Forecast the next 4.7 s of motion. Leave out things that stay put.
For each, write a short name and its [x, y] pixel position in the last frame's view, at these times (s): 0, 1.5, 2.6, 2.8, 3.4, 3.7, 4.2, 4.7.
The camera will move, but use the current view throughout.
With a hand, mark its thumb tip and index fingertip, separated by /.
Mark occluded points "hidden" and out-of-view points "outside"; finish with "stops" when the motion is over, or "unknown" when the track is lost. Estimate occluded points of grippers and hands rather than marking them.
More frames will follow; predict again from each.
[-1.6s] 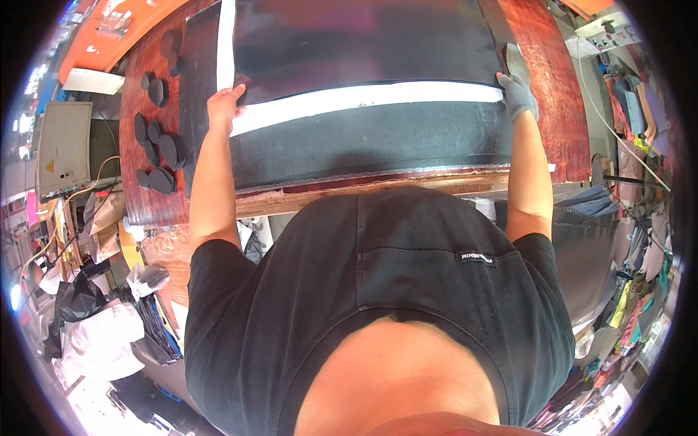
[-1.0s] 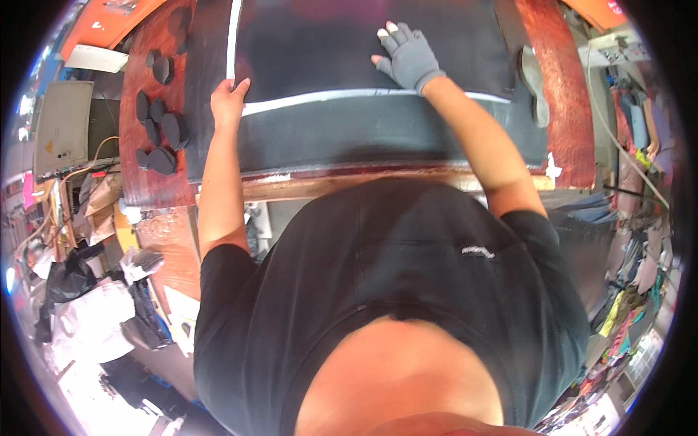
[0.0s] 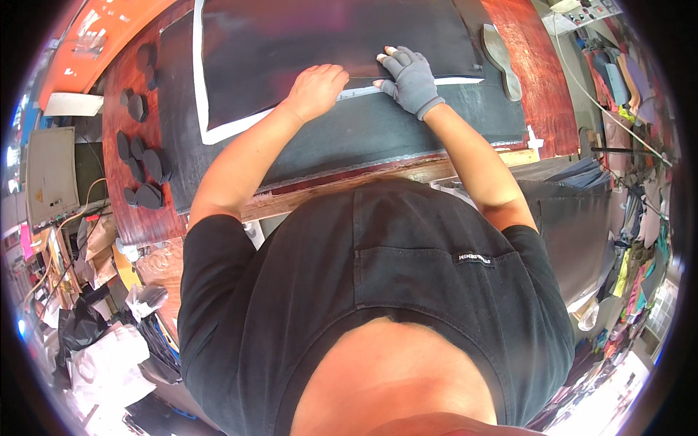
glossy black leather sheet: [338, 35] [338, 22] [326, 27] [315, 29] [320, 21] [316, 25] [316, 34] [320, 32]
left hand: [339, 84]/[341, 78] [343, 73]/[350, 64] [350, 83]/[353, 71] [356, 77]/[358, 72] [219, 84]/[216, 90] [210, 86]/[216, 97] [223, 94]/[216, 114] [289, 104]/[281, 72]
right hand: [377, 81]/[381, 56] [404, 65]/[402, 53] [420, 45]/[437, 31] [403, 32]/[423, 11] unknown

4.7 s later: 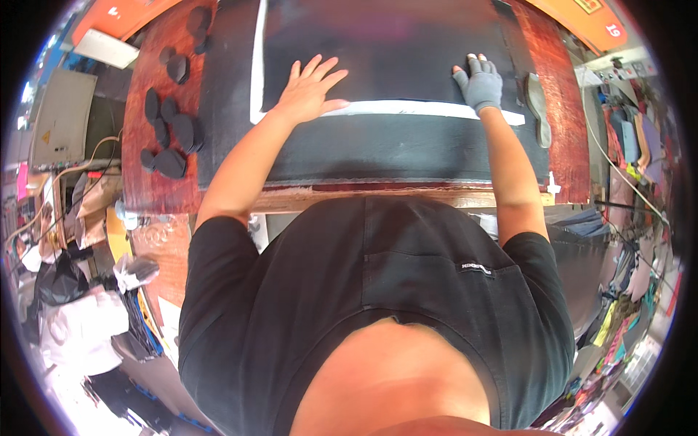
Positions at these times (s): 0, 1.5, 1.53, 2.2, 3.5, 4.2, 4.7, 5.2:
left hand: [344, 104]/[343, 71] [259, 44]/[255, 45] [259, 45]/[254, 44] [258, 40]/[257, 43] [268, 42]/[263, 45] [272, 39]/[268, 44] [272, 80]/[270, 81] [257, 82]/[245, 96]
right hand: [455, 69]/[471, 54] [501, 78]/[514, 83] [501, 78]/[514, 84] [502, 73]/[507, 85] [502, 64]/[507, 70] [507, 61]/[515, 70] [509, 60]/[517, 69] [505, 72]/[516, 76]

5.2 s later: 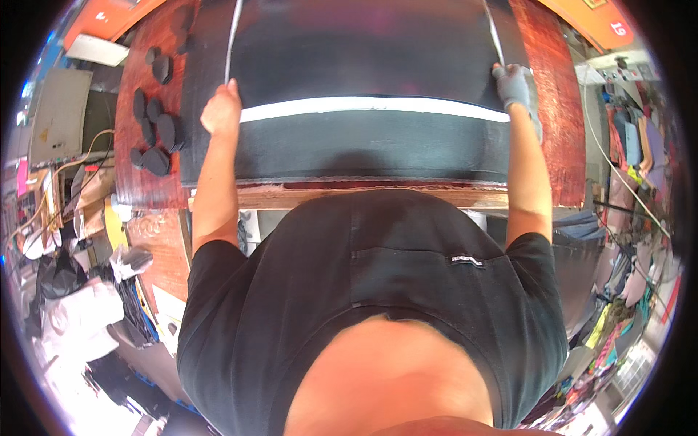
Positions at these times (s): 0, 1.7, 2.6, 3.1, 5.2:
glossy black leather sheet: [365, 41] [376, 24] stops
sole-shaped metal cutting die: hidden [524, 96] [357, 39] [282, 45] [248, 61]
left hand: [234, 81]/[225, 94] [247, 93]/[238, 79] [253, 91]/[247, 79] [256, 91]/[250, 79] [259, 105]/[244, 89]
right hand: [495, 65]/[508, 69] [519, 109]/[532, 110] [384, 49]/[384, 31] [293, 23]/[279, 23] [271, 99]/[268, 60]

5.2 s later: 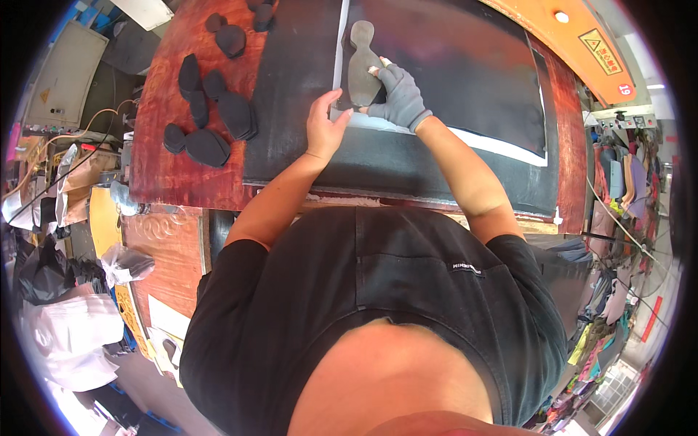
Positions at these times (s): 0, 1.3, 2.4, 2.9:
sole-shaped metal cutting die: [363, 65] [367, 39] hidden hidden
red sliding press table with black mat: [371, 107] [414, 109] [428, 128] [449, 137]
left hand: [350, 113]/[338, 92] [321, 162]/[308, 168] [325, 140]/[313, 146] [321, 130]/[311, 137]
right hand: [364, 111]/[373, 70] [466, 190]/[469, 195] [463, 186]/[469, 191] [497, 178]/[496, 181]

